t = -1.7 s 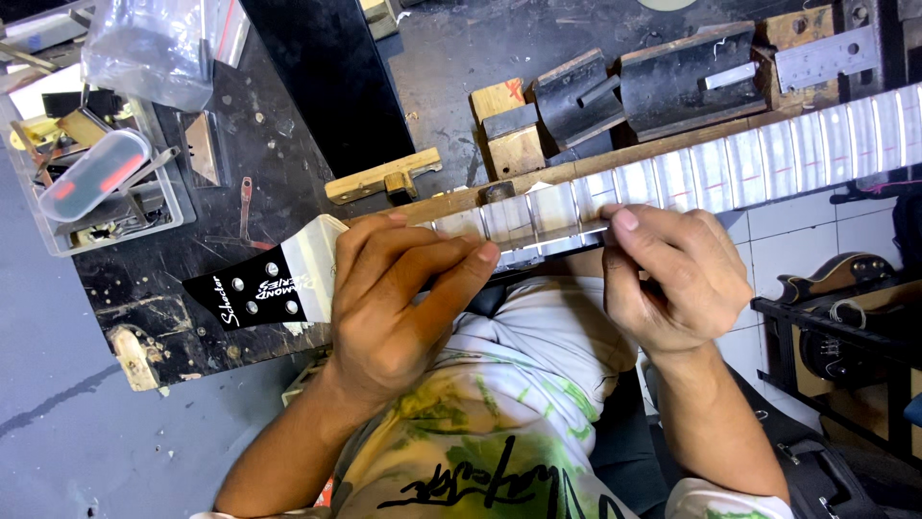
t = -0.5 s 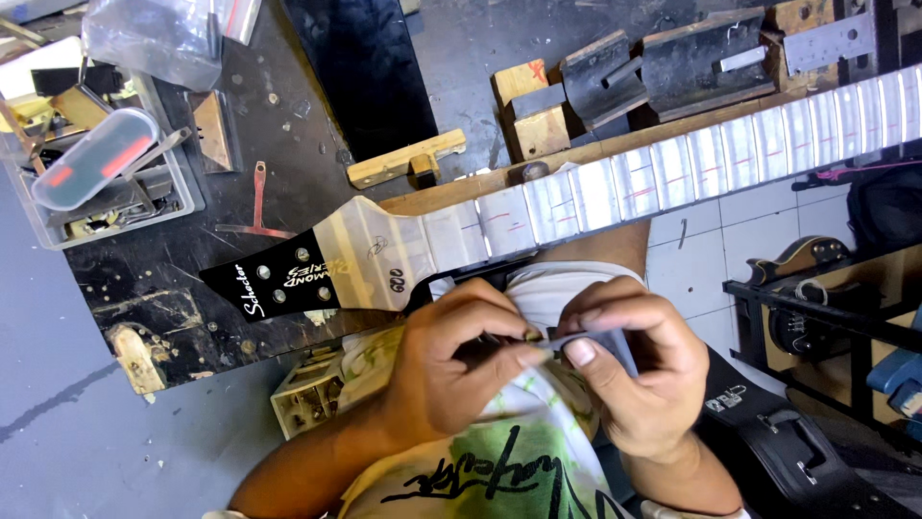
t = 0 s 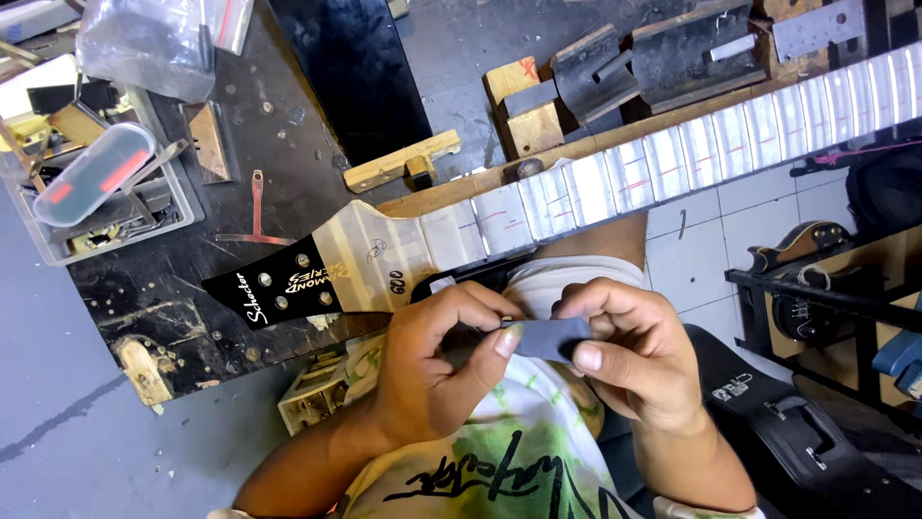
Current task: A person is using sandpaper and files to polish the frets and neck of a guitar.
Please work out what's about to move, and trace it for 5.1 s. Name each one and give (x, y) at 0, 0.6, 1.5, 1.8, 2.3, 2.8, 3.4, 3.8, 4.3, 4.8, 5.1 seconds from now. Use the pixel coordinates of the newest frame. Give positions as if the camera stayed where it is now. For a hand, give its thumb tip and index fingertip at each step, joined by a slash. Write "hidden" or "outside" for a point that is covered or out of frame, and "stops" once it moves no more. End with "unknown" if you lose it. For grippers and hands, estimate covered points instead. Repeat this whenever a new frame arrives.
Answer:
short steel ruler: (483, 332) (504, 333) (405, 371) hidden hidden hidden hidden hidden hidden hidden hidden
gray sandpaper strip: (550, 339) (573, 347) (612, 314) (603, 258) (603, 232) (613, 247) (594, 237) (659, 230) (601, 252) (619, 256) (631, 247)
left hand: (512, 335)/(505, 336) (539, 334)/(530, 330) (462, 363)/(473, 356) (440, 364)/(445, 357) (403, 342)/(410, 342) (385, 344)/(401, 348) (381, 353)/(395, 351) (391, 368)/(403, 366) (388, 364)/(402, 363) (398, 337)/(414, 339) (395, 332)/(411, 332)
right hand: (578, 352)/(562, 332) (582, 364)/(569, 349) (568, 284)/(573, 286) (597, 276)/(579, 258) (551, 269)/(562, 256) (541, 268)/(540, 241) (527, 254)/(528, 225) (520, 249)/(525, 219) (532, 278)/(534, 238) (529, 278)/(534, 242) (538, 267)/(531, 229)

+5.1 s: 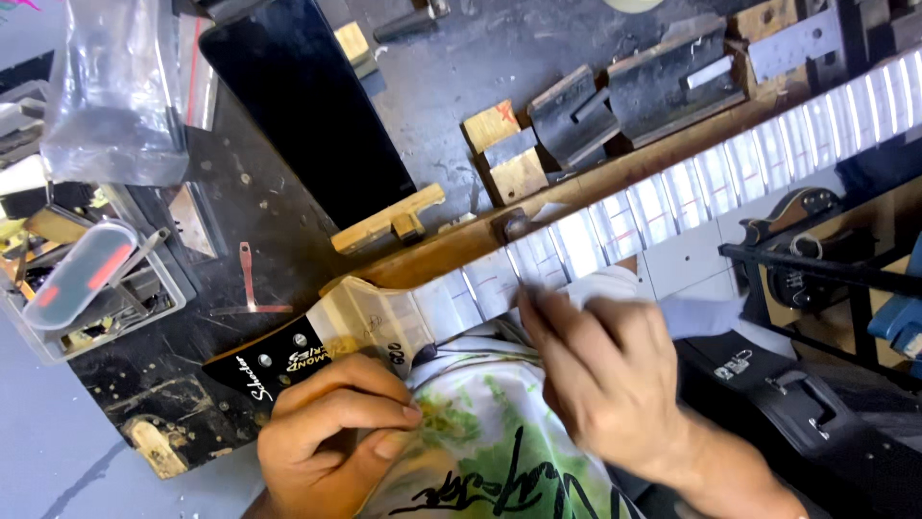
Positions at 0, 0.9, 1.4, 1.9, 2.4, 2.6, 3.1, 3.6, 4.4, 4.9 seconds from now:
short steel ruler: hidden hidden hidden (472, 435) (503, 447) (501, 447) hidden hidden hidden hidden
gray sandpaper strip: (627, 306) (656, 319) (609, 311) (663, 384) (669, 373) (678, 368) (641, 267) (618, 271) (624, 267) (666, 246)
left hand: (403, 422)/(419, 415) (411, 419)/(425, 410) (419, 425)/(437, 416) (515, 418)/(521, 407) (549, 426)/(548, 415) (542, 425)/(544, 415) (485, 428)/(489, 418) (449, 414)/(457, 406) (449, 395)/(455, 385) (446, 391)/(454, 384)
right hand: (537, 329)/(526, 289) (538, 333)/(514, 285) (544, 360)/(525, 322) (654, 367)/(639, 349) (627, 359)/(643, 345) (637, 351)/(649, 339) (629, 291)/(627, 264) (616, 286)/(608, 256) (612, 292)/(605, 263) (600, 288)/(598, 241)

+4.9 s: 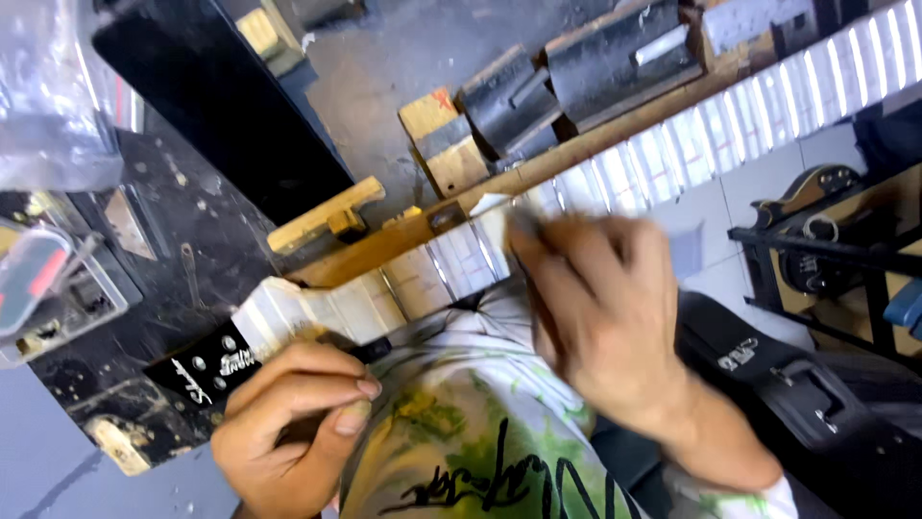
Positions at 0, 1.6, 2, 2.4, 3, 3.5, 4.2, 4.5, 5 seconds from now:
short steel ruler: hidden hidden (512, 397) (576, 280) (591, 226) (594, 225) (544, 247) (503, 267) (503, 267)
gray sandpaper strip: (605, 238) hidden (619, 45) stops
left hand: (350, 396)/(369, 388) (457, 460)/(447, 453) (499, 402)/(482, 399) (503, 310)/(505, 310) (516, 256)/(542, 255) (531, 256)/(541, 264) (463, 290)/(480, 279) (429, 306)/(443, 297) (445, 301)/(442, 308)

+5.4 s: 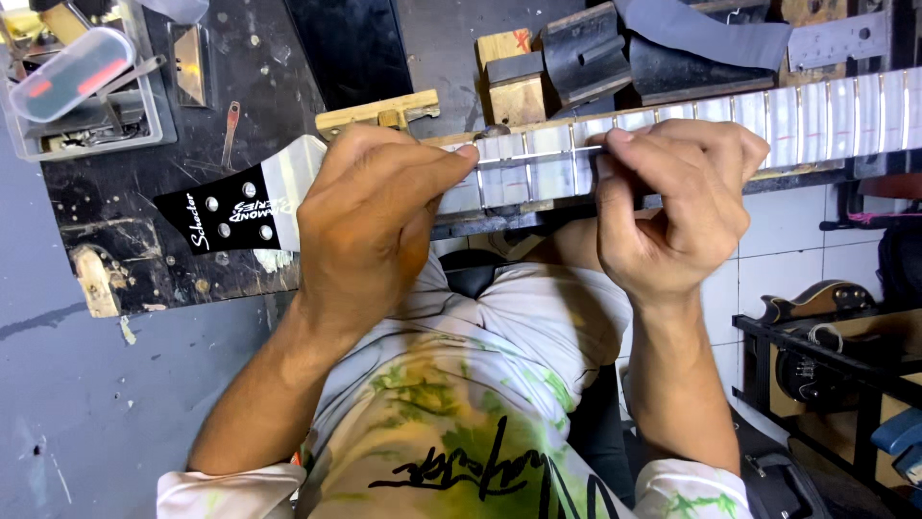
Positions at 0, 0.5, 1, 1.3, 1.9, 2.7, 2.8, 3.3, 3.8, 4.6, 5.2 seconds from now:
short steel ruler: (536, 156) (535, 163) (539, 199) (538, 199) (490, 208) (480, 141) (480, 139) stops
left hand: (453, 166)/(469, 161) (447, 171)/(468, 165) (454, 204)/(474, 205) (458, 202)/(473, 201) (406, 214)/(423, 212) (389, 150)/(411, 144) (374, 149)/(410, 144) (390, 151)/(410, 145) (395, 151)/(410, 134) (402, 153)/(407, 136) (390, 149)/(405, 136)
right hand: (617, 159)/(612, 147) (615, 163)/(608, 155) (620, 176)/(612, 191) (624, 175)/(613, 189) (575, 190)/(564, 199) (566, 140)/(559, 125) (566, 139)/(556, 126) (570, 139)/(553, 129) (569, 141)/(549, 129) (570, 139)/(548, 130) (568, 125)/(555, 118)

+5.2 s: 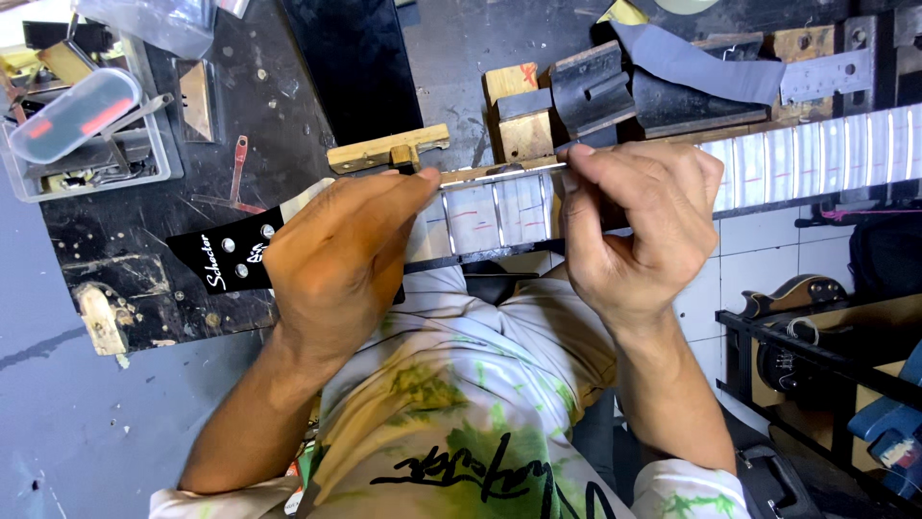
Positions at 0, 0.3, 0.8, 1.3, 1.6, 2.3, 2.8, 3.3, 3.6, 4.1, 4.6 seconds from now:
short steel ruler: (500, 176) (502, 178) (500, 180) (500, 177) (499, 179) (500, 182) (500, 181) (502, 180) (503, 182) (502, 190) (507, 195)
left hand: (413, 193)/(429, 183) (415, 197)/(432, 187) (413, 193)/(433, 185) (425, 194)/(434, 184) (421, 197)/(433, 184) (421, 199)/(433, 187) (419, 197)/(433, 185) (425, 201)/(433, 182) (439, 200)/(427, 192) stops
right hand: (584, 166)/(574, 162) (584, 172)/(574, 166) (586, 177)/(572, 168) (582, 174)/(569, 171) (581, 177)/(571, 169) (581, 175)/(572, 172) (584, 171)/(573, 166) (585, 172)/(573, 166) (583, 186)/(578, 184) (592, 197)/(584, 190) (596, 204)/(587, 192)

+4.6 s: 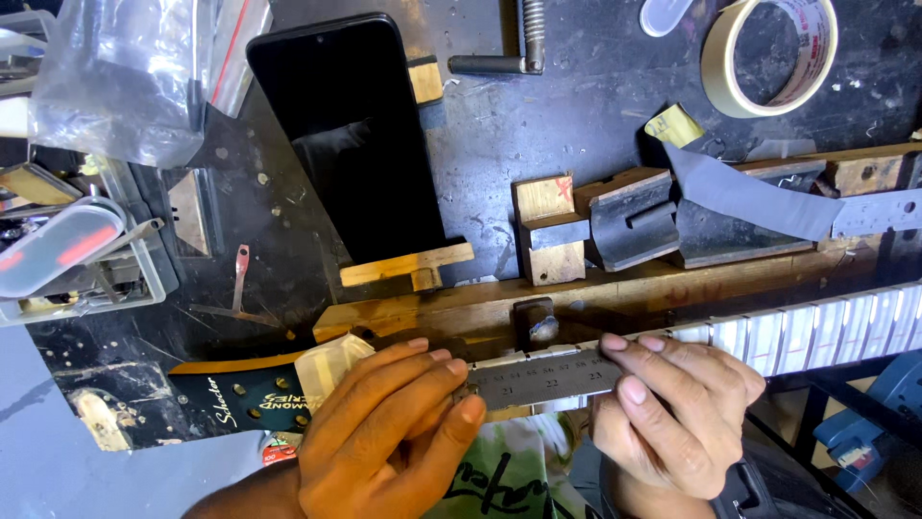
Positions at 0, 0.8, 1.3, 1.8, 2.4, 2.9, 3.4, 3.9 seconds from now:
left hand: (477, 401)/(457, 377) (468, 409)/(468, 401) (465, 410)/(466, 402) (470, 399)/(465, 395) (474, 412)/(472, 393) (470, 403)/(475, 398) (463, 411)/(474, 402) (460, 415)/(472, 402)
right hand: (633, 376)/(627, 381) (636, 372)/(627, 383) (637, 371)/(626, 388) (636, 365)/(627, 374) (633, 353)/(623, 368) stops

